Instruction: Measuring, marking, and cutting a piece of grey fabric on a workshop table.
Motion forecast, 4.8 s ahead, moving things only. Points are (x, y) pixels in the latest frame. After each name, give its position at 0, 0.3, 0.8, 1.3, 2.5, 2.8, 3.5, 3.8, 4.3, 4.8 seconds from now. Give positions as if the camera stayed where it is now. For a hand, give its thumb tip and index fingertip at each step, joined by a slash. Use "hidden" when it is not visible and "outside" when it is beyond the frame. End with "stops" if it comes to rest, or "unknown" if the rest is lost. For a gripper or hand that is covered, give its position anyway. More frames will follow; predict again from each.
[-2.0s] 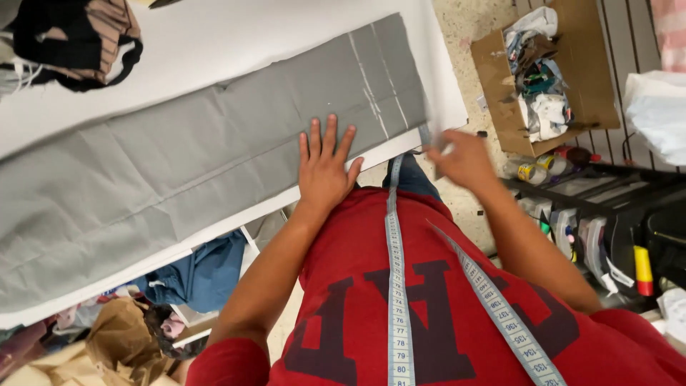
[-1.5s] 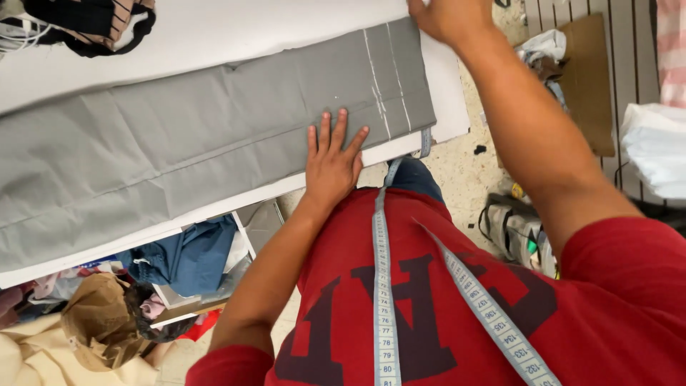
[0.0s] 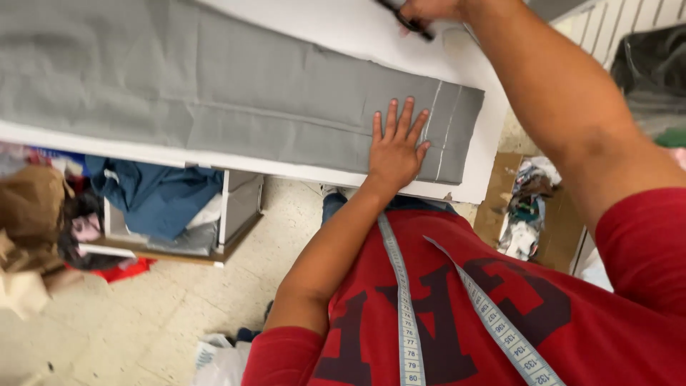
grey fabric trousers: (204, 86) (204, 86) (204, 86) (204, 86) (204, 86) (204, 86) (259, 114) (260, 115) (265, 129) (267, 127)
black tailor's scissors: (407, 19) (427, 147) (450, 234) (441, 210) (437, 210) (436, 209) (434, 209) (435, 201) (434, 210) (430, 208)
left hand: (428, 142)/(425, 110) (425, 152)/(429, 118) (430, 156)/(436, 126) (440, 166)/(439, 129) (441, 167)/(440, 131) (441, 169)/(441, 132) (439, 178)/(441, 142) (439, 182)/(440, 145) (438, 197)/(439, 158) (437, 196)/(437, 158)
right hand: (398, 24)/(397, 30) (426, 185)/(413, 172) (431, 272)/(425, 262) (411, 240)/(423, 227) (410, 239)/(418, 238) (411, 239)/(418, 238) (412, 237)/(418, 237) (413, 226)/(421, 226) (414, 240)/(421, 238) (413, 238)/(420, 241)

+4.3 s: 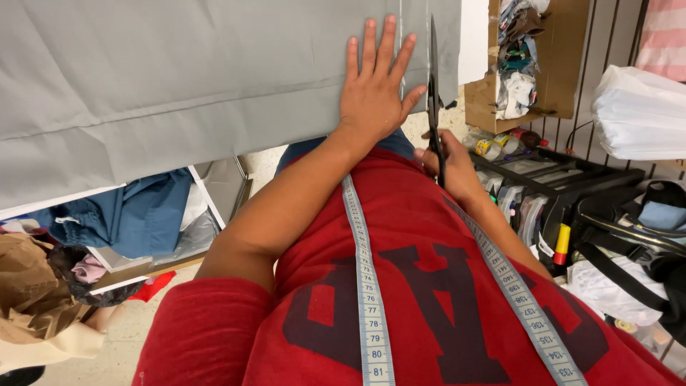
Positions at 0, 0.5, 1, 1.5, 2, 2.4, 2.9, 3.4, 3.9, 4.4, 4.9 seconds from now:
black tailor's scissors: (433, 105) (427, 104) (428, 91) (430, 102) (425, 89) (425, 90) (424, 80) (426, 76) (420, 81) (421, 68) (418, 69)
left hand: (428, 84)/(413, 30) (427, 83)/(411, 30) (426, 94)/(411, 41) (417, 70)/(416, 28) (422, 51)/(420, 3) (424, 51)/(421, 2) (426, 52)/(422, 1) stops
right hand: (416, 148)/(423, 141) (414, 145)/(422, 144) (411, 133)/(420, 129) (418, 147)/(423, 139) (412, 129)/(420, 125) (412, 136)/(422, 138) (413, 119)/(427, 123) (418, 118)/(429, 118) (413, 115)/(429, 123) (417, 104)/(428, 112) (414, 105)/(431, 113)

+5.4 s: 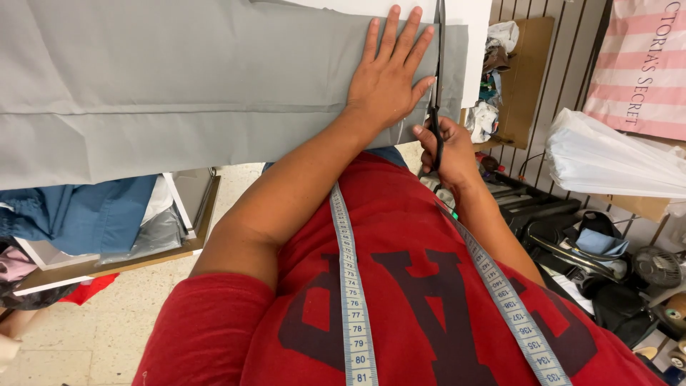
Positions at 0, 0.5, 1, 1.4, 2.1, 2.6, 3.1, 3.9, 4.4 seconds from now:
grey fabric trousers: (177, 86) (177, 86) (177, 86) (177, 86) (177, 86) (119, 107) (64, 198) outside outside
black tailor's scissors: (436, 91) (440, 82) (460, 61) (529, 19) outside outside stops
left hand: (437, 79)/(433, 25) (436, 78)/(434, 25) (424, 61)/(425, 12) (442, 52)/(434, 18) (190, 169)/(170, 184) (152, 156)/(157, 154) (190, 230)/(171, 197) outside outside
right hand: (416, 126)/(427, 136) (421, 115)/(430, 124) (452, 100)/(448, 100) (508, 63)/(497, 51) (458, 19)/outside (285, 62)/(277, 0) (148, 160)/(116, 129) (295, 346)/(275, 360) (41, 371)/outside

